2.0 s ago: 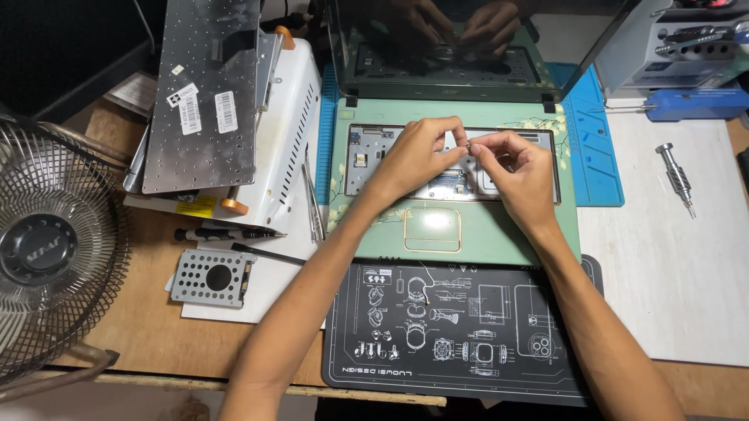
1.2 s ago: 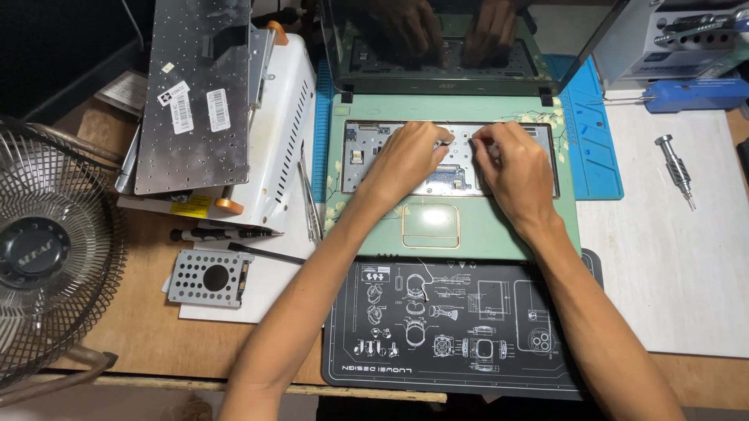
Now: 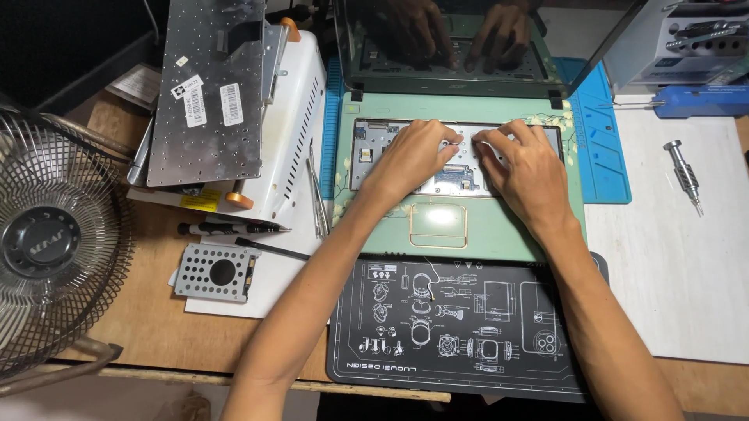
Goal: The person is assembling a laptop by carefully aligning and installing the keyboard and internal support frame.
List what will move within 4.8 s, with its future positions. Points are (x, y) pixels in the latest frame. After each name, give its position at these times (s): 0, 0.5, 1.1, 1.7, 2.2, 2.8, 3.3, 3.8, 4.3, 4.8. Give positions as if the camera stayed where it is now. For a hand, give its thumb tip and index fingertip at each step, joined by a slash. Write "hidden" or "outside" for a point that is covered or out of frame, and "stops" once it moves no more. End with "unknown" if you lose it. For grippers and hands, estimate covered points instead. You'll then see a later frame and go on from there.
left hand: (454, 150)/(458, 140) (453, 150)/(456, 142) (454, 150)/(467, 127) (453, 148)/(474, 126) (453, 147)/(475, 126) (452, 148)/(473, 126) (450, 149)/(470, 128) (450, 155)/(465, 132) (445, 148)/(462, 137) (446, 142)/(471, 122)
right hand: (484, 149)/(476, 141) (497, 147)/(480, 138) (491, 150)/(476, 141) (492, 152)/(479, 141) (492, 152)/(479, 142) (492, 154)/(481, 146) (491, 155)/(482, 149) (494, 159)/(488, 154) (476, 158)/(469, 146) (472, 159)/(463, 148)

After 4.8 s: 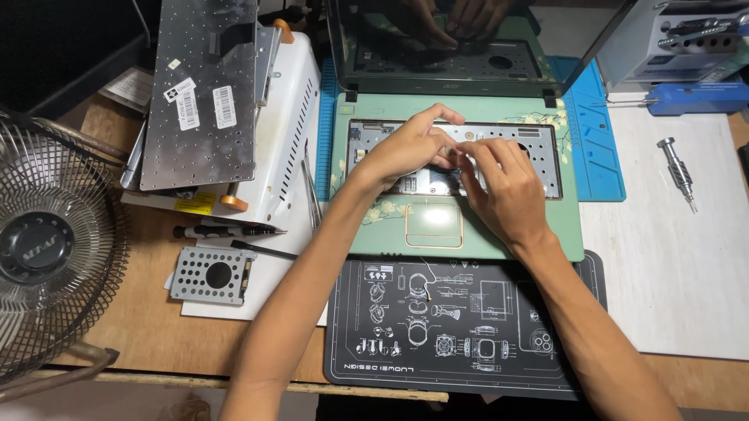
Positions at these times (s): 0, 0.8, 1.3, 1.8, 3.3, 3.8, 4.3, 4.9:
left hand: (441, 143)/(465, 124) (455, 149)/(477, 126) (465, 154)/(468, 149) (461, 158)/(463, 153) (455, 157)/(459, 154) (437, 134)/(446, 129) (407, 116)/(415, 115) (387, 125)/(397, 126)
right hand: (467, 160)/(458, 149) (471, 155)/(470, 155) (478, 151)/(476, 152) (476, 152)/(472, 151) (475, 156)/(471, 156) (478, 152)/(477, 153) (474, 152)/(475, 156) (441, 145)/(442, 146)

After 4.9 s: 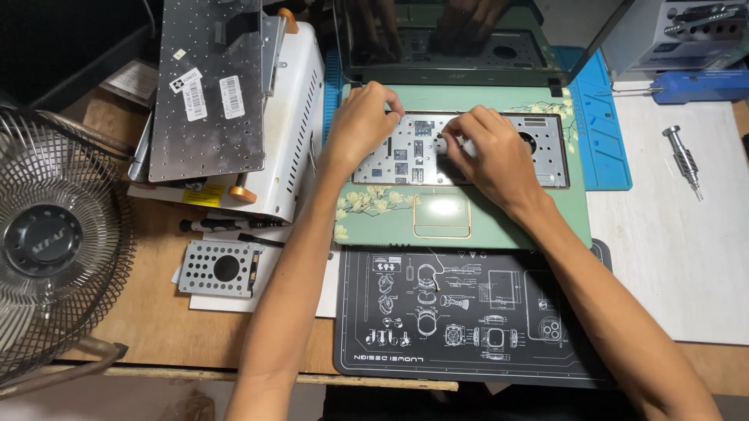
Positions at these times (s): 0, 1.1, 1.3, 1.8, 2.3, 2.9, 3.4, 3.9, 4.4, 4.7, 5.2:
left hand: (393, 115)/(403, 116) (385, 124)/(397, 127) (384, 123)/(395, 125) (382, 123)/(395, 121) (381, 122)/(399, 122) (379, 121)/(402, 119) (381, 122)/(400, 122) (385, 125)/(398, 130) (394, 121)/(396, 124) (357, 95)/(351, 89) (188, 77)/(180, 74)
right hand: (448, 134)/(449, 135) (418, 134)/(422, 135) (417, 132)/(420, 132) (421, 135)/(423, 135) (428, 135)/(423, 133) (431, 137)/(428, 139) (435, 132)/(433, 137) (443, 129)/(434, 136) (442, 125)/(430, 128) (400, 126)/(383, 118) (260, 96)/(271, 80)

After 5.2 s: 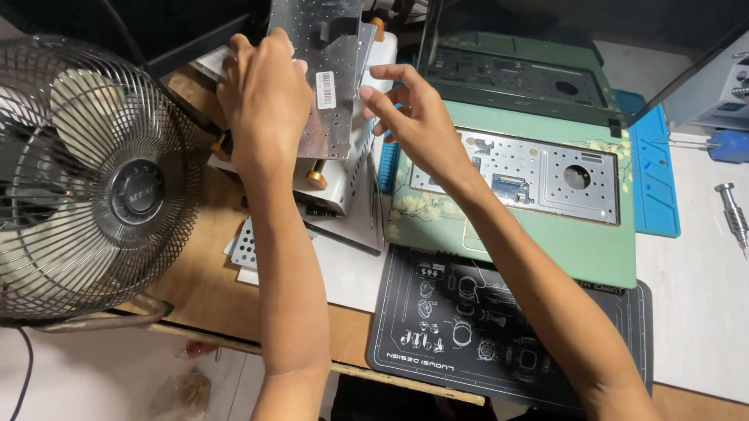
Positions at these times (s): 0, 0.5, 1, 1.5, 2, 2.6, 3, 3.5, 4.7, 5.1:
silver-backed laptop keyboard: (311, 61) (307, 63) (306, 59) (358, 87) (482, 154) (543, 238) (530, 230) (527, 232) stops
left hand: (292, 65)/(283, 61) (250, 88)/(273, 62) (256, 71)/(266, 68) (314, 62)/(303, 45) (424, 75)/(420, 30) (477, 171)/(444, 172) (484, 189)/(473, 177) (507, 212)/(501, 190) (520, 182)/(513, 185) (518, 185)/(510, 187)
right hand: (365, 92)/(369, 79) (342, 99)/(351, 82) (341, 96)/(348, 71) (416, 124)/(404, 86) (567, 171)/(538, 143) (588, 206)/(574, 206) (575, 202)/(577, 202) (570, 204)/(574, 197) (541, 195)/(535, 187) (545, 192)/(536, 188)

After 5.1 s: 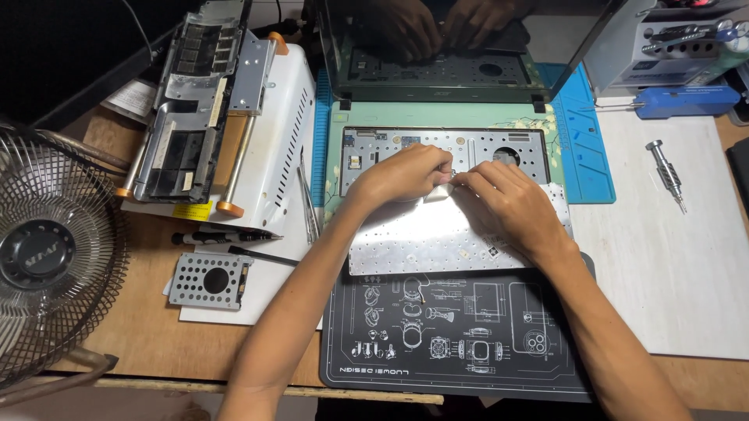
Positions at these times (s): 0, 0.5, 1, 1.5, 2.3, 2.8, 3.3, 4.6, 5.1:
left hand: (445, 180)/(437, 184) (445, 175)/(440, 179) (437, 175)/(441, 160) (439, 172)/(446, 161) (436, 167)/(440, 167) (439, 171)/(445, 164) (431, 163)/(441, 157) (433, 157)/(442, 149) (433, 157)/(441, 151)

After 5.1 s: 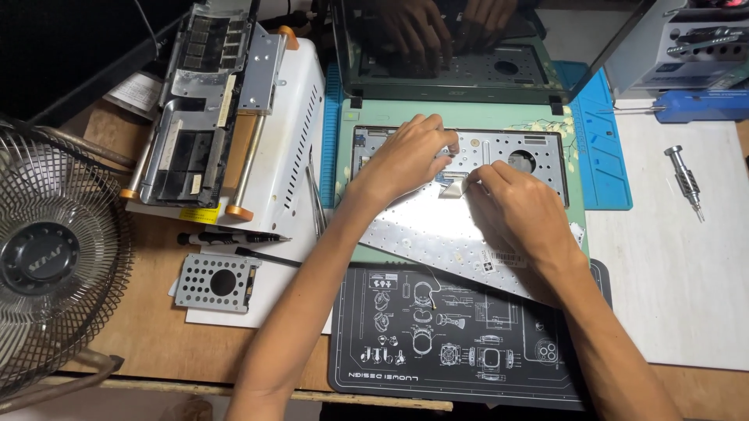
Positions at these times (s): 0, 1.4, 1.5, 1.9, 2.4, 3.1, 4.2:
silver-backed laptop keyboard: (463, 229) (458, 230) (458, 231) (453, 231) (450, 231) (447, 226) (445, 225)

